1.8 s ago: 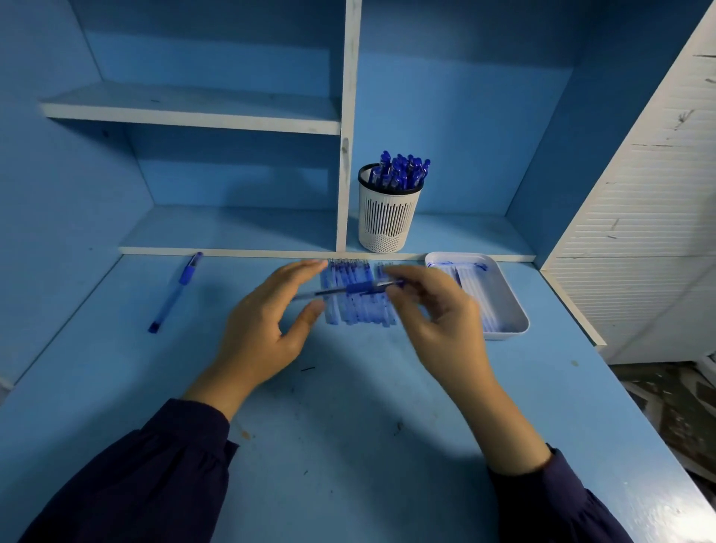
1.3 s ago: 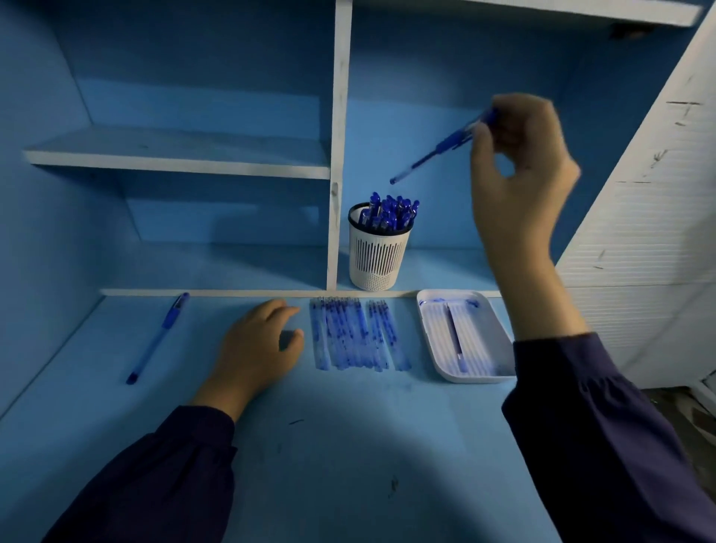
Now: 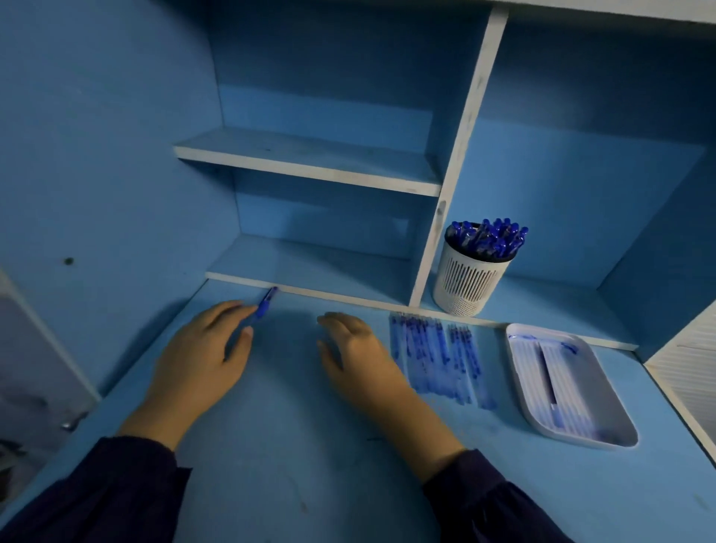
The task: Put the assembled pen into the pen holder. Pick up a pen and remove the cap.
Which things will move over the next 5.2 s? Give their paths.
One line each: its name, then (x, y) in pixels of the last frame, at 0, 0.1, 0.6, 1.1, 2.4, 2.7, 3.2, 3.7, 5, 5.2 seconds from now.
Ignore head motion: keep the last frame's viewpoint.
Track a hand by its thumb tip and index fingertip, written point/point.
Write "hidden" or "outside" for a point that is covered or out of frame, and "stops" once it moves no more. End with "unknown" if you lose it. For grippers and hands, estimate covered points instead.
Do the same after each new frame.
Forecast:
clear pen barrel with blue grip: (253, 318) (253, 318) (256, 332) (278, 335) (380, 377) (410, 391) (417, 401) (389, 371) (385, 398) (386, 397)
blue pen cap: (267, 299) (267, 299) (272, 295) (275, 302) (386, 327) (433, 378) (444, 385) (436, 391) (426, 428) (426, 428)
small metal pen tip cone: hidden hidden hidden hidden hidden hidden hidden (410, 349) (425, 394) (426, 394)
left hand: (249, 328)/(252, 312) (222, 337)/(226, 313) (216, 337)/(217, 314) (216, 336)/(218, 309) (380, 350)/(380, 326) (413, 388)/(425, 367) (419, 406)/(437, 371) (389, 378)/(395, 349) (394, 399)/(403, 381) (393, 400)/(402, 381)
right hand: (325, 341)/(325, 319) (300, 337)/(301, 319) (258, 314)/(261, 315) (272, 328)/(272, 314) (411, 380)/(408, 364) (440, 365)/(438, 350) (452, 367)/(446, 362) (446, 386)/(446, 376) (431, 395)/(429, 392) (432, 386)/(430, 396)

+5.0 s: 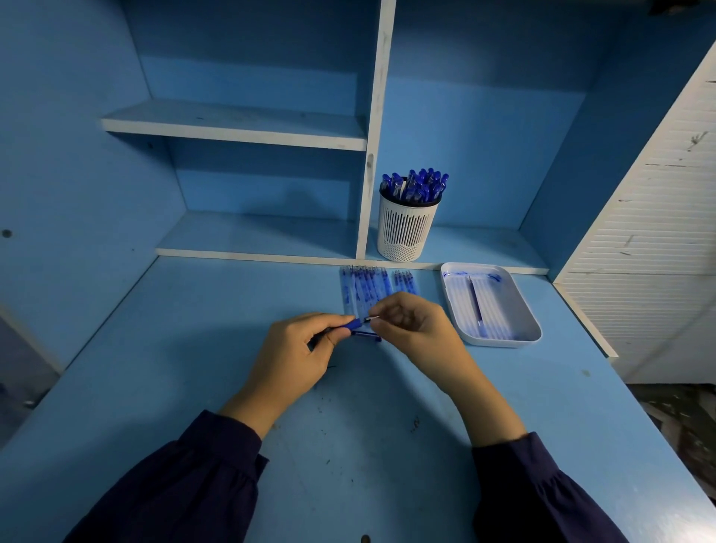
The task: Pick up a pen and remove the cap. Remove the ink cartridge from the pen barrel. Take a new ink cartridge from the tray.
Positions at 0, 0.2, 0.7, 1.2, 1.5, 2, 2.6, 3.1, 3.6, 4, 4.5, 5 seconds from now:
clear pen barrel with blue grip: (336, 329) (337, 329) (337, 331) (337, 330) (336, 330) (330, 324) (332, 326) (335, 331) (333, 323) (330, 320) (290, 284) (290, 283)
small metal pen tip cone: (368, 320) (369, 320) (370, 323) (371, 323) (375, 321) (367, 348) (367, 354) stops
used clear ink cartridge: hidden hidden hidden hidden hidden (365, 313) (367, 315) (373, 322) (388, 295) (418, 266) (340, 276) (338, 286)
left hand: (344, 330)/(350, 314) (344, 332)/(350, 314) (346, 334)/(353, 317) (345, 334)/(352, 317) (345, 333)/(351, 315) (337, 326)/(342, 310) (339, 327)/(345, 312) (346, 331)/(351, 317) (341, 324)/(345, 309) (339, 322)/(344, 309) (296, 281)/(298, 269) (295, 282)/(299, 268)
right hand: (374, 320)/(373, 319) (374, 312)/(374, 323) (375, 322)/(371, 317) (373, 327)/(370, 314) (376, 324)/(374, 315) (370, 348)/(372, 347) (380, 346)/(376, 339) (383, 319)/(381, 318) (407, 291)/(406, 280) (433, 262)/(432, 250) (342, 272)/(334, 264) (333, 280)/(337, 278)

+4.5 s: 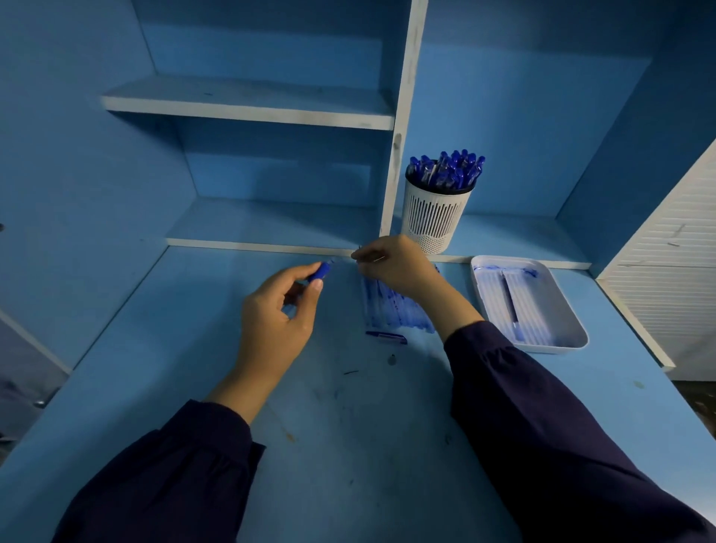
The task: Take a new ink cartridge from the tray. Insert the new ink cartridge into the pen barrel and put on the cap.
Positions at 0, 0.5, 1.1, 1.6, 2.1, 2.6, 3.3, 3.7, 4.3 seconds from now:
clear pen barrel with blue grip: (308, 281) (308, 279) (342, 287) (375, 284) (379, 289) (393, 300) (388, 296) (387, 296) (377, 307)
full blue ink cartridge: (511, 303) (511, 303) (511, 303) (514, 287) (514, 281) (473, 263) (495, 248) (459, 263) (419, 300)
left hand: (314, 278)/(316, 265) (314, 278)/(317, 263) (349, 288)/(356, 273) (383, 285)/(389, 271) (386, 294)/(394, 278) (399, 303)/(408, 284) (394, 296)/(401, 278) (392, 298)/(402, 279) (380, 309)/(390, 292)
right hand: (363, 265)/(354, 257) (353, 274)/(357, 271) (458, 263)/(449, 264) (509, 306)/(505, 306) (518, 297)/(501, 288) (465, 269)/(471, 266) (464, 266)/(473, 260) (446, 276)/(440, 260) (421, 296)/(420, 290)

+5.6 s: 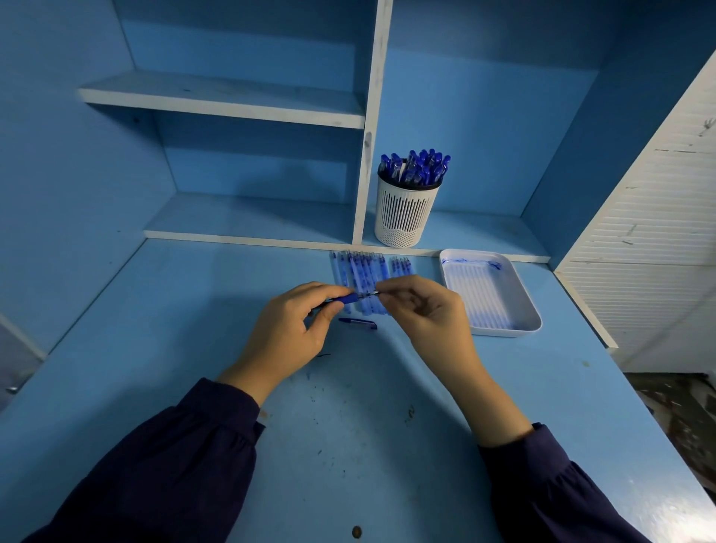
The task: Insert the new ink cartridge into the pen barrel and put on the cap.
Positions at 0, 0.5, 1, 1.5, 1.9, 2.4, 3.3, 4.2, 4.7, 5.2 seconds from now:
clear pen barrel with blue grip: (333, 301) (336, 305) (338, 307) (338, 309) (338, 309) (340, 308) (330, 302) (336, 312) (344, 295) (463, 182)
blue pen cap: (358, 322) (358, 322) (358, 322) (358, 322) (358, 322) (358, 322) (380, 306) (362, 313) (374, 292) (507, 170)
small metal pen tip cone: (377, 293) (369, 300) (370, 304) (369, 306) (373, 304) (372, 305) (364, 298) hidden hidden hidden
left hand: (337, 301)/(349, 289) (341, 306)/(352, 293) (342, 308)/(356, 294) (343, 310)/(355, 296) (342, 310)/(356, 295) (343, 309)/(354, 296) (333, 306)/(347, 293) (334, 310)/(350, 297) (346, 298)/(355, 282) (319, 278)/(314, 264)
right hand: (386, 298)/(380, 289) (376, 302)/(374, 299) (373, 304)/(374, 310) (374, 308)/(373, 307) (374, 308)/(373, 301) (375, 309)/(374, 306) (404, 300)/(391, 299) (377, 308)/(373, 308) (385, 295)/(382, 279) (515, 172)/(536, 163)

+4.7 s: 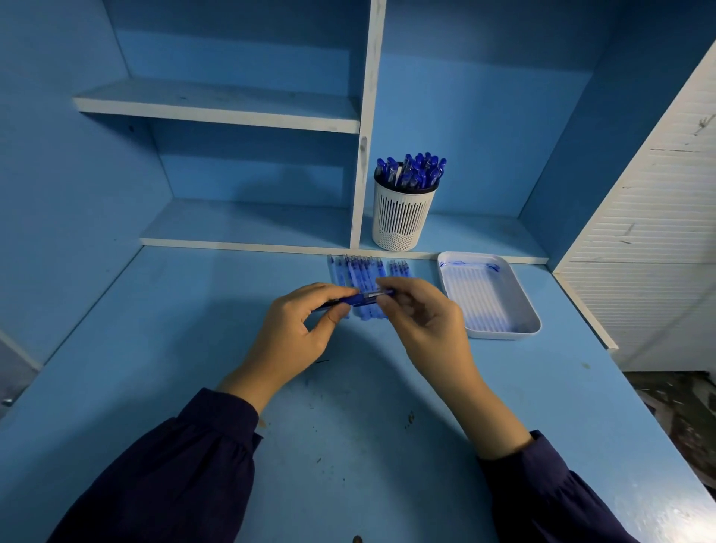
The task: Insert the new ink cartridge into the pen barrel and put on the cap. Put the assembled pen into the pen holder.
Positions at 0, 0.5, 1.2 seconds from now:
clear pen barrel with blue grip: (341, 300) (458, 187) (412, 157)
blue pen cap: (371, 297) (503, 174) (420, 132)
left hand: (343, 304)/(353, 288) (316, 283)/(311, 269) (315, 286)/(310, 261)
right hand: (383, 300)/(379, 284) (510, 175)/(532, 166) (423, 138)/(421, 132)

